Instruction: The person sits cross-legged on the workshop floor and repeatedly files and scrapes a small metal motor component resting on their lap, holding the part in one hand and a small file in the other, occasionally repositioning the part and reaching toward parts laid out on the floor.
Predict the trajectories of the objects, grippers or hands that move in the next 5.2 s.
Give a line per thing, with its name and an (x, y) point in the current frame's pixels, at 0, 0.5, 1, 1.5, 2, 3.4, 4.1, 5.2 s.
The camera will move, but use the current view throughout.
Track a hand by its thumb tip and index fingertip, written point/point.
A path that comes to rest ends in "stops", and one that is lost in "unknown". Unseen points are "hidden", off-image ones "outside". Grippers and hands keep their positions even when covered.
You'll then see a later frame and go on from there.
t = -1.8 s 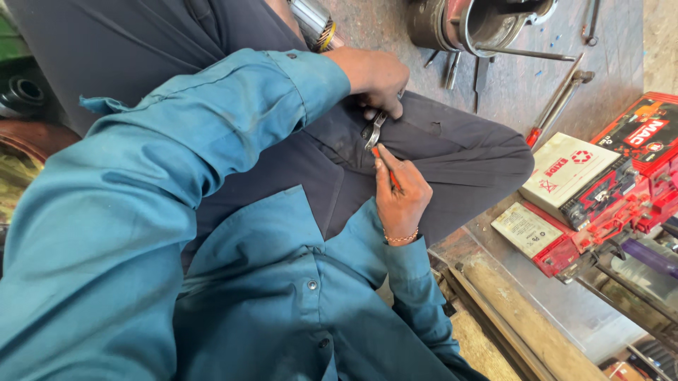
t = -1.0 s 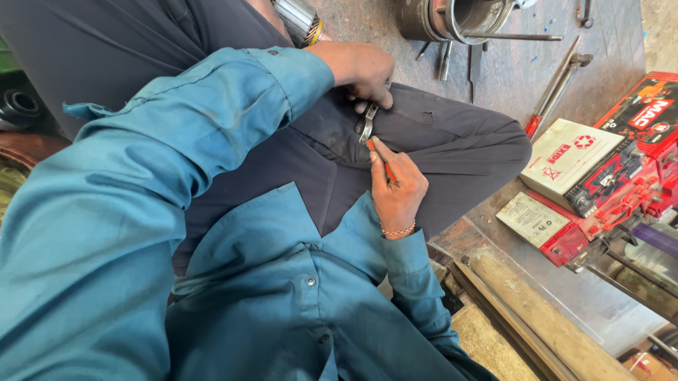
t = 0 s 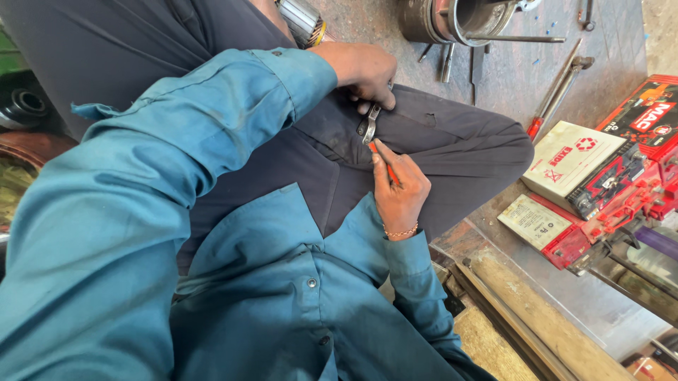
small metal fork lever: (372, 120) (372, 120) (372, 118) (372, 117) (371, 118) (327, 183) (380, 197) (383, 194)
orange hacksaw blade piece: (385, 163) (391, 161) (385, 161) (385, 161) (385, 161) (409, 147) (412, 226) (397, 210)
left hand: (386, 105)/(364, 106) (388, 105)/(365, 106) (388, 105)/(365, 107) (387, 105)/(365, 107) (386, 105)/(363, 107) (311, 155)/(328, 150) (383, 207)/(391, 188) (383, 196)/(382, 186)
right hand: (377, 153)/(381, 137) (380, 153)/(382, 137) (380, 151)/(382, 135) (379, 151)/(381, 135) (378, 153)/(380, 137) (409, 147)/(414, 130) (408, 222)/(418, 209) (392, 214)/(409, 193)

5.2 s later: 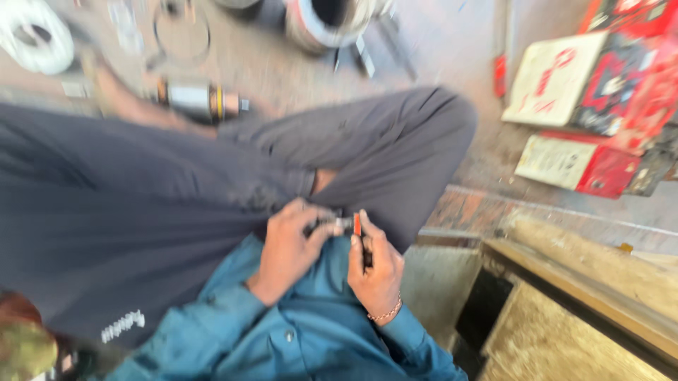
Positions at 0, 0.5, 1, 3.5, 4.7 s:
small metal fork lever: (335, 223) (325, 202) (329, 191) hidden (329, 212)
orange hacksaw blade piece: (359, 231) (347, 210) (344, 191) hidden (360, 213)
left hand: (335, 226)/(331, 216) (328, 206)/(324, 195) (326, 188)/(320, 180) (319, 195)/(317, 188) (336, 215)/(333, 209)
right hand: (357, 236)/(363, 210) (350, 208)/(349, 190) (349, 187)/(347, 169) (357, 201)/(359, 182) (361, 217)/(367, 192)

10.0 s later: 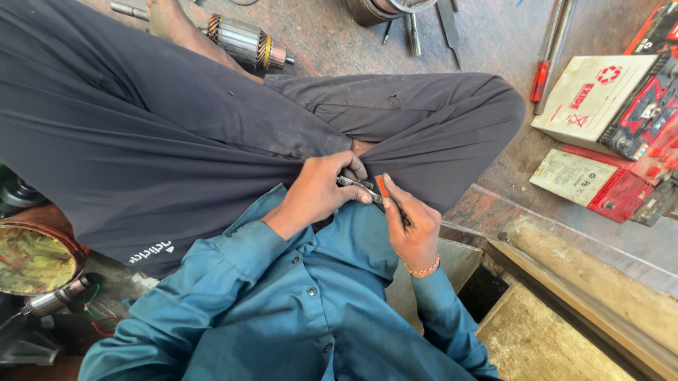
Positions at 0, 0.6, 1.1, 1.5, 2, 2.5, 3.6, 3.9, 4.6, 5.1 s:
small metal fork lever: (356, 185) (358, 186) (357, 187) (358, 185) (358, 185) (359, 181) (361, 180) (363, 180) (369, 187) (372, 180)
orange hacksaw blade piece: (387, 193) (383, 192) (405, 178) (398, 191) (385, 198) (389, 198) (397, 196) (405, 193) (400, 192) (403, 198)
left hand: (368, 196)/(359, 177) (368, 195)/(355, 180) (369, 196)/(353, 179) (369, 194)/(353, 178) (368, 191)/(357, 180) (368, 188)/(358, 179) (370, 184)/(355, 178) (371, 184)/(369, 171) (383, 188)/(369, 180) (386, 181)/(372, 176)
right hand: (389, 199)/(389, 178) (390, 198)/(387, 180) (408, 184)/(406, 163) (401, 198)/(403, 175) (388, 203)/(389, 185) (392, 202)/(394, 185) (403, 203)/(407, 185) (409, 204)/(416, 181) (395, 195)/(404, 190) (413, 199)/(421, 186)

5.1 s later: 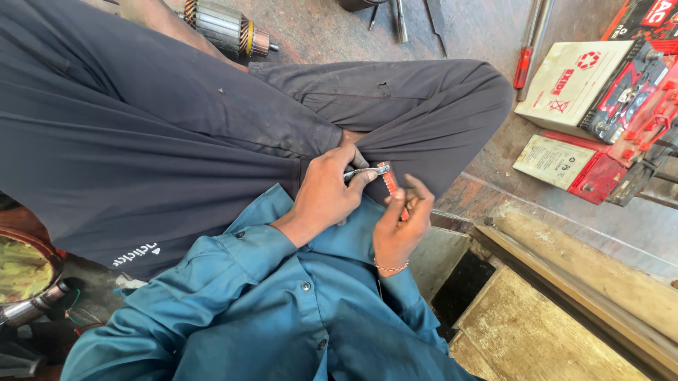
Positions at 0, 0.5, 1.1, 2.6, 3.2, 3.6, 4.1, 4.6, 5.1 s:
small metal fork lever: (362, 170) (362, 169) (359, 169) (353, 164) (358, 171) (348, 164) (349, 165) (351, 172) (352, 163)
orange hacksaw blade piece: (393, 187) (393, 173) (387, 178) (376, 178) (385, 170) (374, 175) (372, 173) (380, 169) (407, 168)
left hand: (376, 171)/(362, 166) (373, 172)/(359, 172) (374, 171)/(359, 172) (366, 168)/(357, 168) (369, 169)/(359, 165) (364, 169)/(359, 170) (363, 163)/(357, 165) (362, 168)/(358, 170) (359, 161)/(357, 161)
right hand: (403, 188)/(411, 175) (389, 184)/(397, 165) (384, 185)/(391, 170) (379, 184)/(386, 167) (380, 186)/(387, 169) (377, 180)/(382, 163) (376, 183)/(382, 163) (379, 178)/(385, 160) (401, 185)/(407, 164)

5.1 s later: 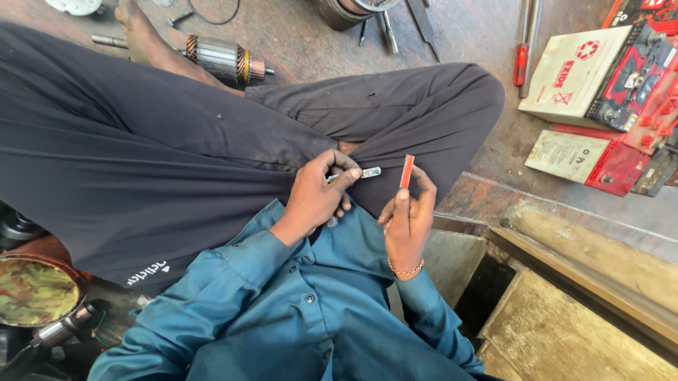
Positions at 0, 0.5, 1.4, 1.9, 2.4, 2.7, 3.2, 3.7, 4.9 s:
orange hacksaw blade piece: (406, 175) (390, 179) (387, 170) (381, 172) (387, 169) (383, 170) (376, 176) (377, 177) (392, 174)
right hand: (401, 192)/(406, 170) (406, 179)/(407, 174) (402, 170)/(401, 164) (402, 172)/(397, 165) (402, 169)/(398, 162) (401, 169)/(397, 162) (397, 171)/(391, 166) (394, 173)/(389, 168) (408, 169)/(406, 168)

